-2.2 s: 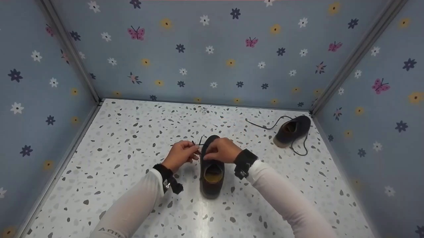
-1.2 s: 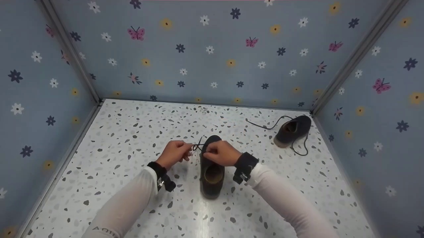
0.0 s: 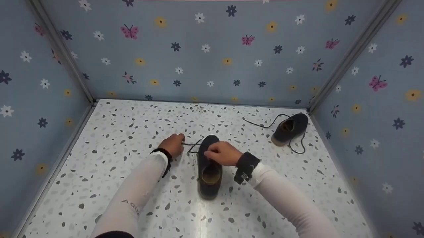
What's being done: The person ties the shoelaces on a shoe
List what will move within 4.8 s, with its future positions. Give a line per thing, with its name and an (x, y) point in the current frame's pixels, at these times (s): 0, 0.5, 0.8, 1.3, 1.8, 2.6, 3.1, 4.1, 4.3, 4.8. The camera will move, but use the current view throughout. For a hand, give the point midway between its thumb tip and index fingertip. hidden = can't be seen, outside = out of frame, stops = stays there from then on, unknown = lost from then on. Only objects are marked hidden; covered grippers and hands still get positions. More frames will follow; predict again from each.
left hand: (179, 142) (179, 145) (178, 144) (183, 143) (193, 153) (204, 162) (217, 177) (203, 141) (205, 140) (207, 141)
right hand: (203, 154) (204, 153) (206, 151) (212, 146) stops

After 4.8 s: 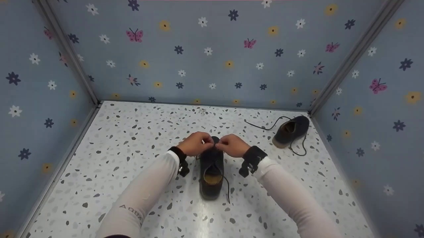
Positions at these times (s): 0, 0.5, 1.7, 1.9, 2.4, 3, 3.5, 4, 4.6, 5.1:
left hand: (209, 142) (208, 143) (204, 143) (203, 143) (200, 144) (197, 147) (195, 149) (195, 151) (198, 164) (201, 167)
right hand: (215, 145) (215, 145) (211, 166) (212, 164) (215, 157) (214, 155) stops

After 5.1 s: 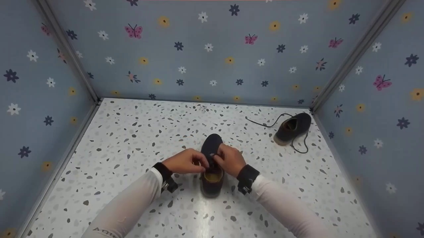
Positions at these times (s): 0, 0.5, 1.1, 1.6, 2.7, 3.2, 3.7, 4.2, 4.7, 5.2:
left hand: (201, 165) (201, 148) (206, 152) (206, 152) (204, 150) (203, 149) (201, 149) (198, 149) (195, 150) (193, 151)
right hand: (212, 153) (212, 153) (212, 153) (212, 153) (211, 162) (220, 155) (224, 152) (229, 152) (231, 154) (233, 155)

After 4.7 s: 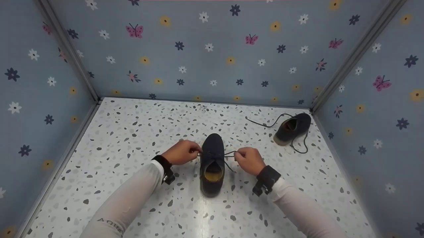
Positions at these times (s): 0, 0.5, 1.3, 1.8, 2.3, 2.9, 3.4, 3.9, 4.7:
left hand: (195, 150) (193, 150) (187, 156) (184, 156) (189, 149) (201, 141) (207, 144) (206, 146) (196, 141)
right hand: (231, 154) (233, 154) (237, 155) (238, 155) (234, 148) (229, 142) (230, 143) (231, 144) (233, 146)

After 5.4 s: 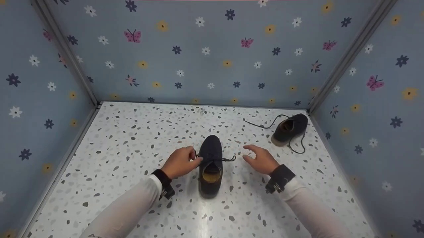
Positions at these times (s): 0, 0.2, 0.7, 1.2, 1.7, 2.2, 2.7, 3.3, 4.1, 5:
dark navy lace-up shoe: (211, 167) (211, 167) (211, 167) (206, 163) (187, 154) (172, 151) (169, 149) stops
dark navy lace-up shoe: (290, 130) (290, 130) (290, 130) (290, 130) (291, 130) (290, 129) (287, 131) (267, 137) (233, 155) (225, 160)
left hand: (193, 156) (198, 165) (199, 167) (194, 162) (175, 154) (159, 150) (156, 150) (161, 146) (193, 145) (202, 148)
right hand: (238, 148) (241, 148) (254, 140) (270, 130) (277, 129) (279, 130) (278, 134) (264, 141) (234, 165) (226, 174)

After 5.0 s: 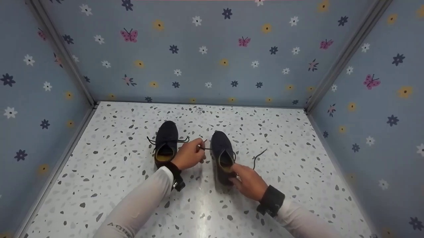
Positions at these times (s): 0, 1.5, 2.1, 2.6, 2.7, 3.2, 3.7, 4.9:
left hand: (200, 148) (197, 143) (198, 143) (200, 140) (201, 139) (210, 133) (220, 133) (229, 145)
right hand: (224, 173) (252, 161) (251, 169) (257, 153) (258, 149) (256, 132) (249, 112) (229, 105)

